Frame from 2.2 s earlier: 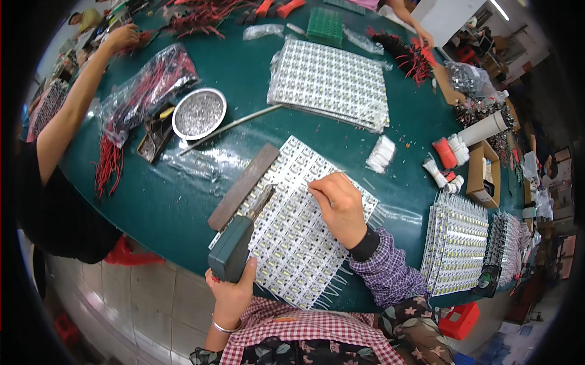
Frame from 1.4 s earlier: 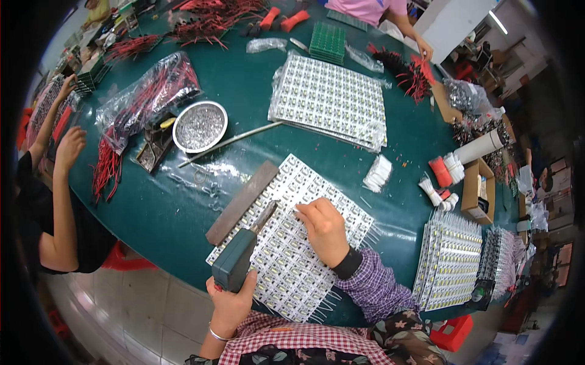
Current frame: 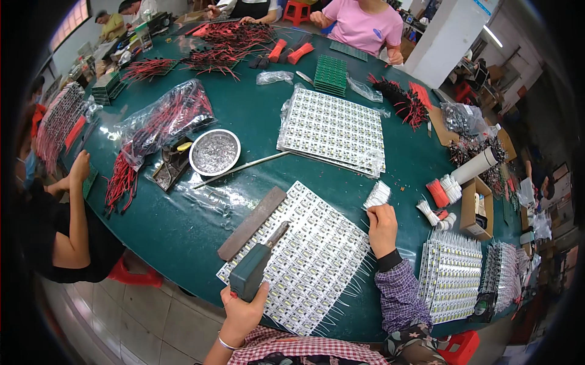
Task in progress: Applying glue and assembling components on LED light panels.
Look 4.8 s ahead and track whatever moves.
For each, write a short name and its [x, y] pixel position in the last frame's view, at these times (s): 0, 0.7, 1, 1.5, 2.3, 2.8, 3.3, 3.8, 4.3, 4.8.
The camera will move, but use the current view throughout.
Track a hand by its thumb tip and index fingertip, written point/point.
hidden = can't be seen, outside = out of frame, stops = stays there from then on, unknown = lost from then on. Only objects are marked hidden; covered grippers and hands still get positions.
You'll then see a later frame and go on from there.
dark green soldering gun: [253, 266] [250, 266] [252, 265] [250, 266] [247, 271] [253, 272] [247, 275] [253, 273] [242, 277] [246, 269]
left hand: [267, 285]/[259, 281] [264, 285]/[257, 282] [265, 285]/[260, 283] [264, 285]/[256, 281] [263, 290]/[256, 283] [266, 291]/[260, 288] [264, 293]/[257, 287] [267, 292]/[262, 289] [258, 294]/[250, 286] [264, 288]/[255, 282]
right hand: [370, 213]/[372, 212] [371, 213]/[370, 212] [373, 214]/[372, 212] [359, 211]/[358, 210] [306, 237]/[303, 232] [312, 241]/[303, 233] [312, 240]/[302, 233] [310, 240]/[302, 233] stops

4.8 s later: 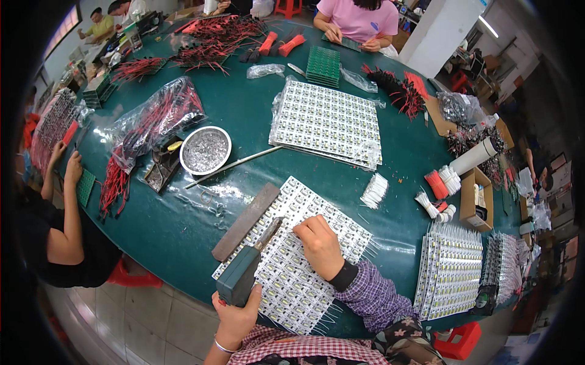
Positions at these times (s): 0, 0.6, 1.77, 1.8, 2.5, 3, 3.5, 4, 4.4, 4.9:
dark green soldering gun: [241, 269] [247, 269] [249, 266] [249, 266] [246, 262] [245, 264] [253, 262] [256, 262] [249, 264] [252, 260]
left hand: [260, 288]/[252, 282] [265, 290]/[257, 285] [264, 282]/[258, 281] [264, 282]/[258, 280] [262, 282]/[255, 277] [262, 284]/[256, 281] [266, 280]/[260, 277] [266, 278]/[260, 275] [265, 284]/[259, 280] [267, 280]/[259, 274]
right hand: [303, 235]/[297, 231] [303, 233]/[300, 229] [304, 236]/[300, 229] [304, 236]/[300, 229] [307, 235]/[305, 231] [306, 224]/[307, 222] stops

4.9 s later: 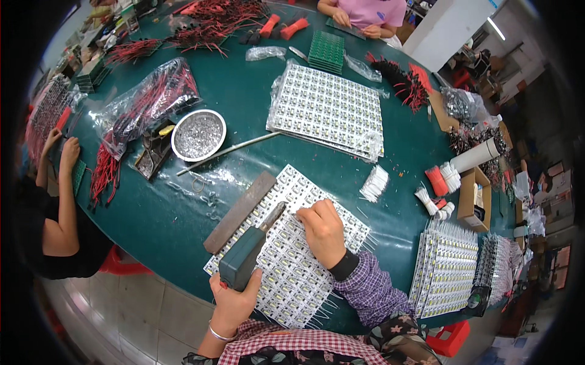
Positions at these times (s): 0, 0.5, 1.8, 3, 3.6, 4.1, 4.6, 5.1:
dark green soldering gun: [245, 252] [245, 252] [255, 245] [255, 243] [258, 242] [253, 242] [258, 238] [264, 235]
left hand: [261, 273]/[253, 266] [260, 273]/[250, 264] [263, 264]/[257, 259] [266, 262]/[259, 258] [266, 260]/[259, 254] [266, 261]/[260, 260] [268, 257]/[261, 250] [270, 254]/[264, 245]
right hand: [303, 217]/[301, 214] [302, 214]/[303, 212] [301, 214]/[302, 212] [306, 210]/[306, 208] [305, 209]/[306, 206] [306, 208]/[306, 206] [309, 206]/[311, 205] [309, 204]/[310, 202]

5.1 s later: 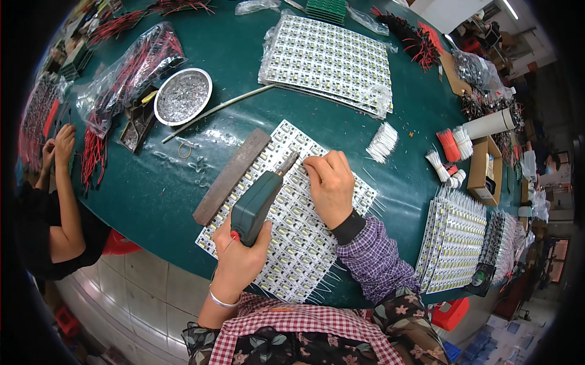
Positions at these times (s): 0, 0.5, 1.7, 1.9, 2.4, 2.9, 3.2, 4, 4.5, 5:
dark green soldering gun: [259, 202] [251, 204] [257, 200] [249, 199] [260, 195] [239, 197] [134, 181] [222, 159] [222, 160] [207, 160]
left hand: [266, 223]/[258, 213] [265, 226]/[258, 223] [267, 222]/[259, 216] [266, 224]/[259, 220] [269, 218]/[259, 209] [255, 224]/[240, 214] [174, 189]/[158, 174] [247, 183]/[242, 174] [246, 181]/[239, 175] [233, 183]/[229, 170]
right hand: [310, 165]/[311, 163] [310, 165]/[311, 163] [312, 160]/[313, 158] [311, 159]/[314, 158] [312, 158]/[314, 157] [311, 158]/[313, 157] [311, 158]/[312, 158] [313, 158]/[316, 158] [367, 164]/[369, 166] [371, 172]/[377, 168]

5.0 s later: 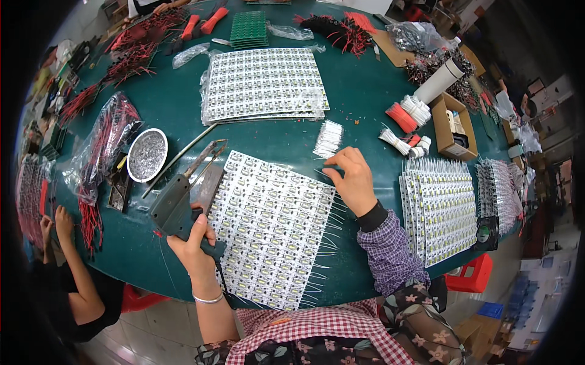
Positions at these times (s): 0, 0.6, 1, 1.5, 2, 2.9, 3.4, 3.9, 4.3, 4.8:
right hand: [327, 170]/[331, 165] [330, 157]/[333, 154] [331, 155]/[334, 155] [334, 155]/[337, 154] [335, 154]/[337, 155] [327, 155]/[325, 156] [321, 159]/[321, 159] [318, 159]/[318, 160] stops

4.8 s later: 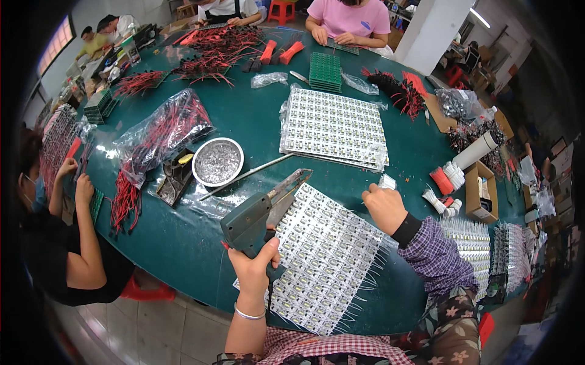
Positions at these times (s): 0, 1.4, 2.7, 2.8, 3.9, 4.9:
dark green soldering gun: [250, 219] [279, 239] [288, 238] [288, 237] stops
left hand: [275, 239]/[269, 228] [292, 258]/[284, 253] [299, 255]/[293, 253] stops
right hand: [372, 205]/[370, 204] [334, 214]/[332, 209] [335, 215]/[331, 209] [335, 215]/[331, 210] [337, 208]/[333, 203] [339, 209]/[333, 204]

